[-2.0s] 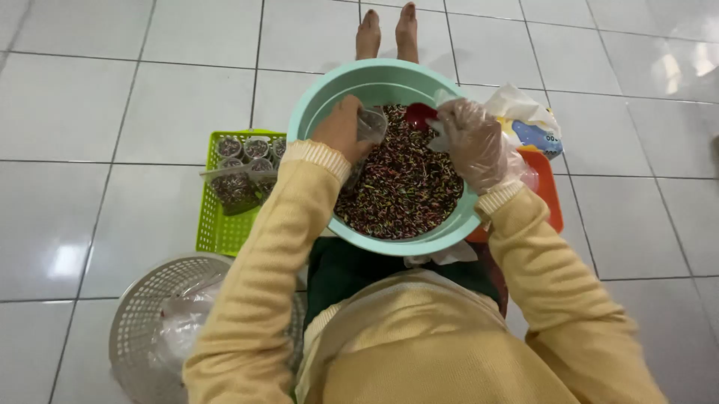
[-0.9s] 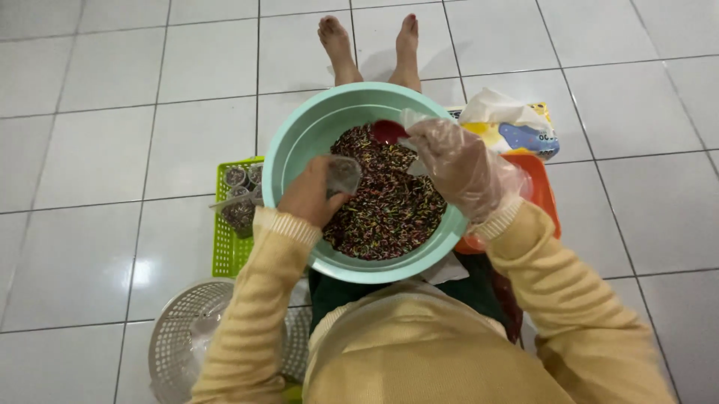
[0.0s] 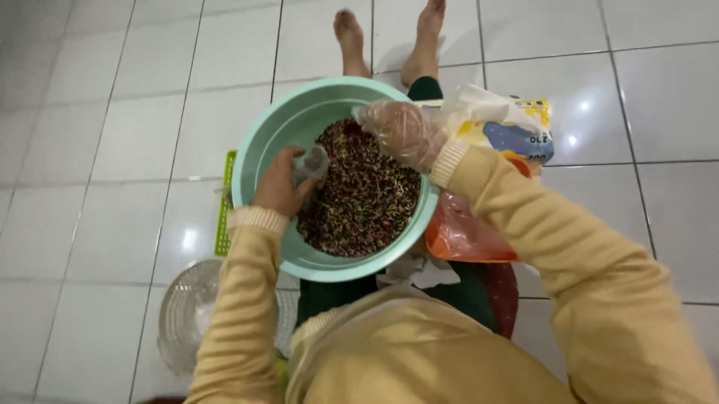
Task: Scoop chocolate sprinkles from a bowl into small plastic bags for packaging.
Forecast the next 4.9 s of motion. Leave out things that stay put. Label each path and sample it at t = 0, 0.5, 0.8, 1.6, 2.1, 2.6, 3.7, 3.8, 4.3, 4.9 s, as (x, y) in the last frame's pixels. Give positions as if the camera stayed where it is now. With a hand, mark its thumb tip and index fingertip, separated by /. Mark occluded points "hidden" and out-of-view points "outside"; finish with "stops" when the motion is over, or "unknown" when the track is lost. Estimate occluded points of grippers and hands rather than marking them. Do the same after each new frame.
red plastic scoop: (356, 130) (322, 136) (296, 138) (294, 152) (348, 151) (297, 154) (305, 146) (326, 153) (310, 163) (340, 153)
right hand: (370, 134)/(363, 126) (356, 119)/(355, 123) (322, 125)/(325, 133) (325, 140)/(320, 150) (366, 132)/(365, 141) (330, 142)/(321, 146) (332, 132)/(334, 138) (340, 135)/(341, 143) (351, 155)/(341, 152) (348, 148)/(358, 140)

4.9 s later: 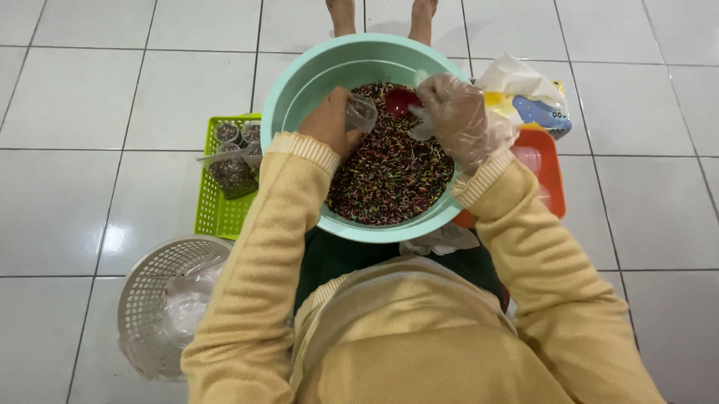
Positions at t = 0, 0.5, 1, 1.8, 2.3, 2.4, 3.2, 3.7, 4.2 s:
red plastic scoop: (402, 102) (400, 93) (396, 94) (386, 95) (418, 110) (419, 106) (384, 83) (406, 106) (403, 84)
right hand: (411, 98)/(427, 89) (433, 79)/(432, 82) (410, 87)/(422, 87) (416, 84)/(415, 88) (434, 86)/(435, 97) (434, 87)/(436, 97) (412, 83)/(406, 81) (426, 82)/(427, 95) (438, 72)/(435, 78)

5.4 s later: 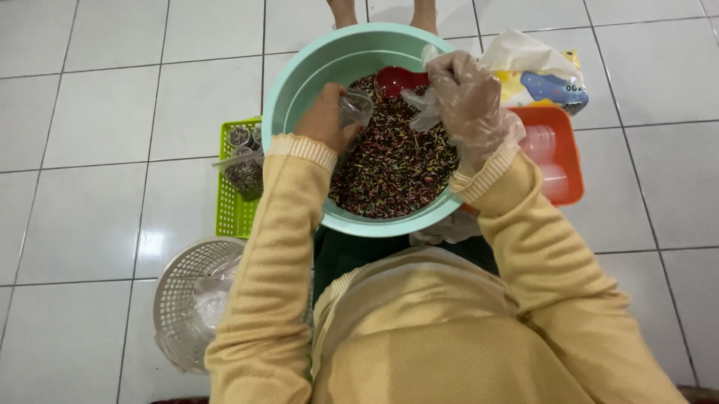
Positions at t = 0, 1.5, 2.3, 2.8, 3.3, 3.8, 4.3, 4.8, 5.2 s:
red plastic scoop: (399, 80) (388, 78) (405, 94) (394, 79) (398, 100) (374, 87) (404, 93) (403, 92) (377, 84)
right hand: (429, 67)/(428, 75) (412, 86)/(420, 72) (464, 93)/(462, 86) (409, 82)/(426, 78) (417, 83)/(417, 86) (410, 87)/(407, 89) (420, 85)/(416, 86) (440, 66)/(437, 72) (418, 89)/(406, 82)

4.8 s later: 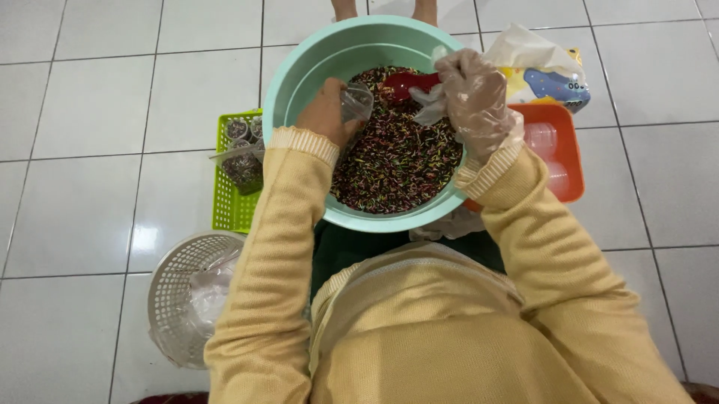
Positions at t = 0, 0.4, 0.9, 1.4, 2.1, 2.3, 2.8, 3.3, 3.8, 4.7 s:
red plastic scoop: (406, 85) (381, 75) (407, 99) (385, 76) (404, 96) (402, 92) (391, 69) (402, 93) (385, 70) (403, 93)
right hand: (444, 59)/(440, 65) (422, 81)/(411, 73) (424, 75)/(425, 81) (426, 70)/(418, 73) (421, 72)/(425, 82) (444, 86)/(437, 79) (435, 62)/(427, 69) (432, 72)/(428, 77) (420, 61)/(414, 67) (433, 78)/(424, 83)

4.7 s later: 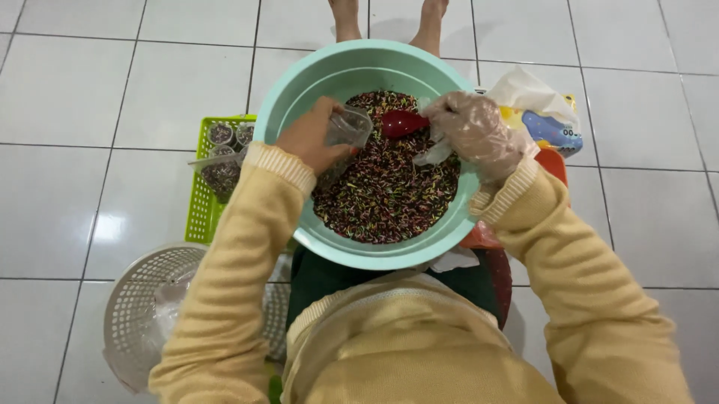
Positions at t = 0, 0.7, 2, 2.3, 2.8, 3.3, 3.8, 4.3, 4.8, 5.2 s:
red plastic scoop: (402, 123) (405, 102) (378, 107) (395, 111) (396, 118) (382, 92) (392, 118) (372, 100) (391, 124) (397, 100)
left hand: (351, 153)/(338, 116) (344, 147)/(342, 126) (341, 142)/(344, 124) (341, 144)/(345, 125) (341, 140)/(343, 121) stops
right hand: (435, 113)/(425, 115) (434, 105)/(425, 106) (436, 114)/(427, 124) (418, 112)/(418, 120) (419, 118)/(413, 133) (427, 103)/(416, 116) (424, 92)/(412, 100) (437, 103)/(417, 112) (418, 120)/(406, 125) (438, 139)/(426, 106)

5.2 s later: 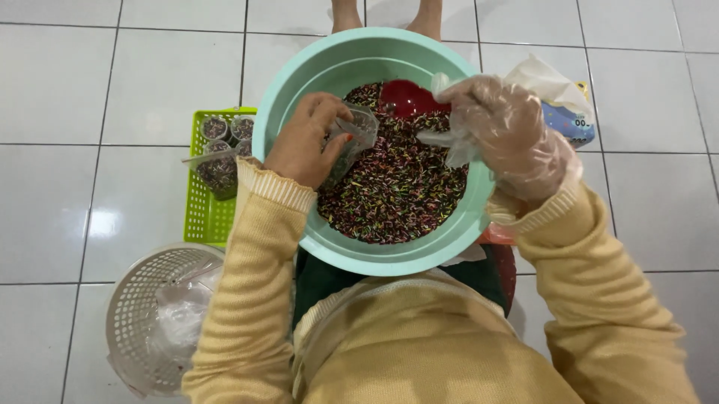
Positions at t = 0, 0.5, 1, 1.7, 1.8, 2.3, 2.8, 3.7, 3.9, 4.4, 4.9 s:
red plastic scoop: (408, 99) (404, 111) (409, 107) (404, 111) (406, 110) (384, 93) (398, 126) (403, 142) (406, 132) (392, 98) (401, 131)
right hand: (452, 140)/(440, 105) (440, 109)/(424, 118) (448, 125)/(437, 126) (430, 114)/(427, 113) (434, 105)/(431, 104) (420, 151)/(413, 110) (432, 163)/(424, 125) (423, 170)/(424, 145) (411, 154)/(406, 133) (428, 99)/(420, 105) (442, 108)/(428, 113)

